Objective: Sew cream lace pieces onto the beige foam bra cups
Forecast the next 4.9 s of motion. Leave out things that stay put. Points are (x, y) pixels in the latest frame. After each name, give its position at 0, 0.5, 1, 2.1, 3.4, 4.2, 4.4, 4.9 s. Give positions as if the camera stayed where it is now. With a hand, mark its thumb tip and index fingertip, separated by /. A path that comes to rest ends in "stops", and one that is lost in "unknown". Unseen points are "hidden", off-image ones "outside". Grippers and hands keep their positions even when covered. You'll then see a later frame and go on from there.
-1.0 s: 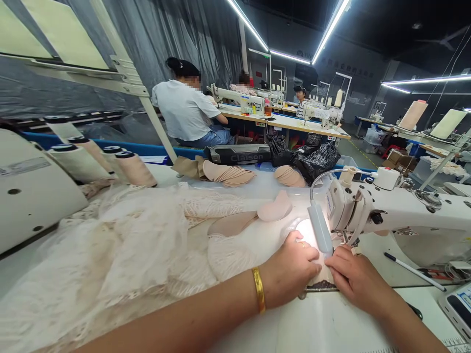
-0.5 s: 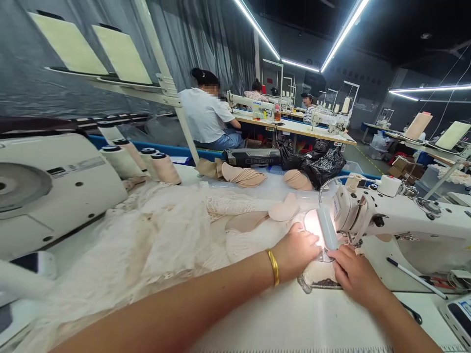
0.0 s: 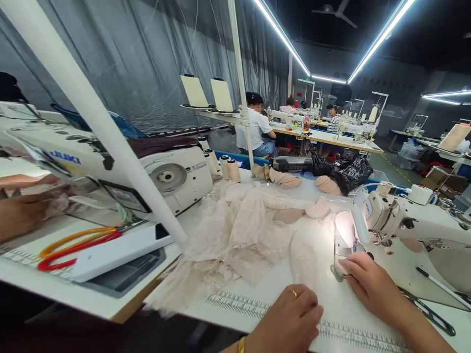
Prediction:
beige foam bra cup: (316, 211) (316, 211) (316, 211) (315, 208) (330, 285) (327, 246) (338, 257) (333, 257)
sheer cream lace piece: (303, 257) (328, 302) (325, 291) (324, 279) (328, 307) (324, 231) (328, 242) (324, 245)
left hand: (312, 327)/(319, 320) (319, 322)/(311, 263) (308, 268)/(306, 268) (315, 209)/(312, 203) (327, 267)/(321, 269) (310, 244)/(318, 246) (324, 265)/(328, 270) (318, 232)/(325, 239)
right hand: (352, 276)/(338, 269) (332, 278)/(329, 287) (338, 273)/(340, 290) (343, 249)/(340, 261) (353, 272)/(351, 266) (347, 264)/(337, 264) (350, 266)/(349, 277) (359, 267)/(347, 276)

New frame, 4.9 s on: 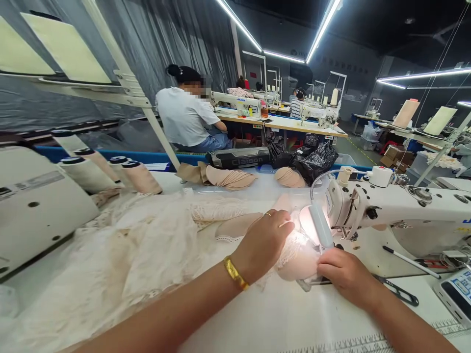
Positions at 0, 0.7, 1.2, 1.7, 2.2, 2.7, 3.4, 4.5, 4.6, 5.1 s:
beige foam bra cup: (300, 263) (316, 261) (317, 261) (318, 260) (315, 243) (313, 238) (312, 237) hidden hidden (274, 330)
sheer cream lace piece: (289, 250) (298, 242) (297, 240) (297, 239) (293, 226) (291, 226) (290, 226) hidden hidden (283, 309)
left hand: (280, 238)/(289, 244) (311, 268)/(306, 274) (312, 268)/(309, 272) (314, 266)/(314, 268) (316, 253)/(314, 255) stops
right hand: (329, 265)/(317, 278) (334, 264)/(322, 272) (334, 267)/(325, 277) (332, 268)/(321, 273) (332, 261)/(322, 265) (332, 261)/(324, 267) (331, 261)/(323, 268) (329, 259)/(323, 262) (325, 260)/(323, 257) (303, 342)/(300, 306)

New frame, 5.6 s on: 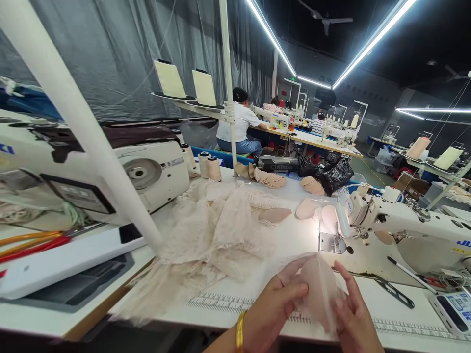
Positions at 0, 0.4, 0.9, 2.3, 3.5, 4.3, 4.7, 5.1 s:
beige foam bra cup: (316, 286) (321, 289) (328, 284) (328, 251) (330, 253) (333, 252) (332, 248) (332, 247)
sheer cream lace piece: (311, 282) (310, 286) (318, 286) (335, 272) (332, 262) (335, 276) (337, 273) (337, 269)
left hand: (312, 280)/(318, 258) (317, 264)/(321, 260) (327, 262)/(332, 269) (329, 283)/(332, 278) (321, 267)/(326, 269) (317, 263)/(317, 263) (315, 255)/(319, 258) (316, 254)/(319, 254)
right hand: (340, 290)/(333, 263) (333, 294)/(339, 263) (335, 289)/(347, 261) (347, 258)/(335, 257) (338, 270)/(333, 261) (344, 270)/(343, 278) (344, 265)/(341, 271) (345, 260)/(339, 264)

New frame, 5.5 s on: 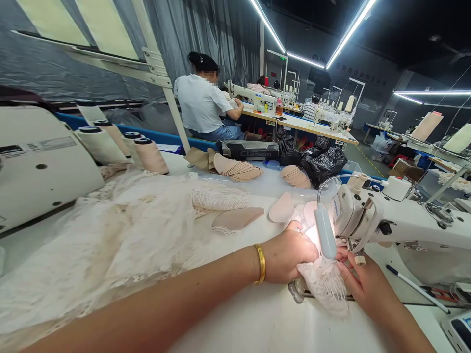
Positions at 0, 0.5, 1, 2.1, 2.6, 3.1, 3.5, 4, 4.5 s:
beige foam bra cup: (316, 257) (310, 245) (310, 249) (315, 274) (323, 269) (312, 267) (314, 267) (309, 268) (308, 268)
sheer cream lace piece: (324, 282) (323, 275) (312, 237) (312, 257) (325, 275) (317, 276) (323, 277) (315, 275) (315, 275)
left hand: (300, 266)/(303, 269) (300, 269)/(300, 270) (311, 278)/(306, 266) (302, 274)/(305, 281) (304, 278)/(310, 280) (295, 266)/(301, 278) (299, 264)/(307, 275) (298, 270)/(310, 277) unknown
right hand: (343, 263)/(336, 266) (345, 265)/(341, 258) (328, 284)/(320, 266) (341, 270)/(331, 271) (351, 277)/(335, 273) (333, 273)/(322, 269) (334, 269)/(323, 258) (329, 279)/(313, 268) (330, 279)/(314, 273)

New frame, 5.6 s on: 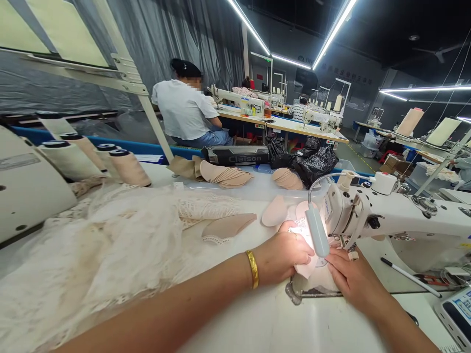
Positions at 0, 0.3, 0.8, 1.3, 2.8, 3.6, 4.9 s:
beige foam bra cup: (308, 257) (308, 257) (309, 260) (310, 260) (305, 238) (304, 224) (291, 237)
sheer cream lace piece: (318, 270) (320, 273) (321, 273) (320, 273) (305, 230) (299, 222) (297, 228)
beige foam bra cup with lace: (302, 212) (302, 212) (302, 212) (302, 212) (302, 212) (298, 194) hidden
left hand: (293, 261)/(299, 270) (295, 262)/(301, 269) (295, 265)/(300, 272) (287, 269)/(299, 274) (309, 261)/(306, 262) (299, 184)/(297, 181) (305, 268)/(308, 266)
right hand: (335, 265)/(321, 258) (339, 261)/(331, 257) (340, 256)/(335, 258) (342, 259)/(335, 257) (329, 268)/(319, 264) stops

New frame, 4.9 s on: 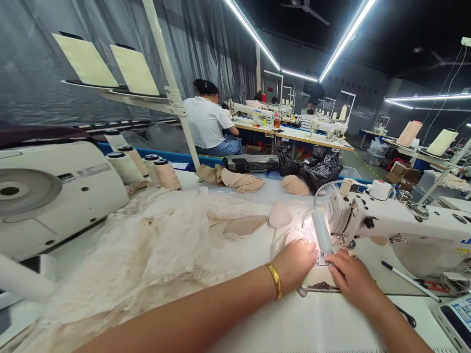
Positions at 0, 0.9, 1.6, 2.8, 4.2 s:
beige foam bra cup: (298, 238) outside outside hidden hidden
sheer cream lace piece: (303, 230) outside outside hidden hidden
sheer cream lace piece: hidden hidden hidden (168, 209) (316, 303)
left hand: (310, 267)/(313, 266) (225, 351)/(214, 345) outside (159, 184)/(176, 185) (258, 304)/(259, 307)
right hand: (333, 267)/(326, 264) (285, 318)/(289, 329) outside outside (333, 276)/(326, 274)

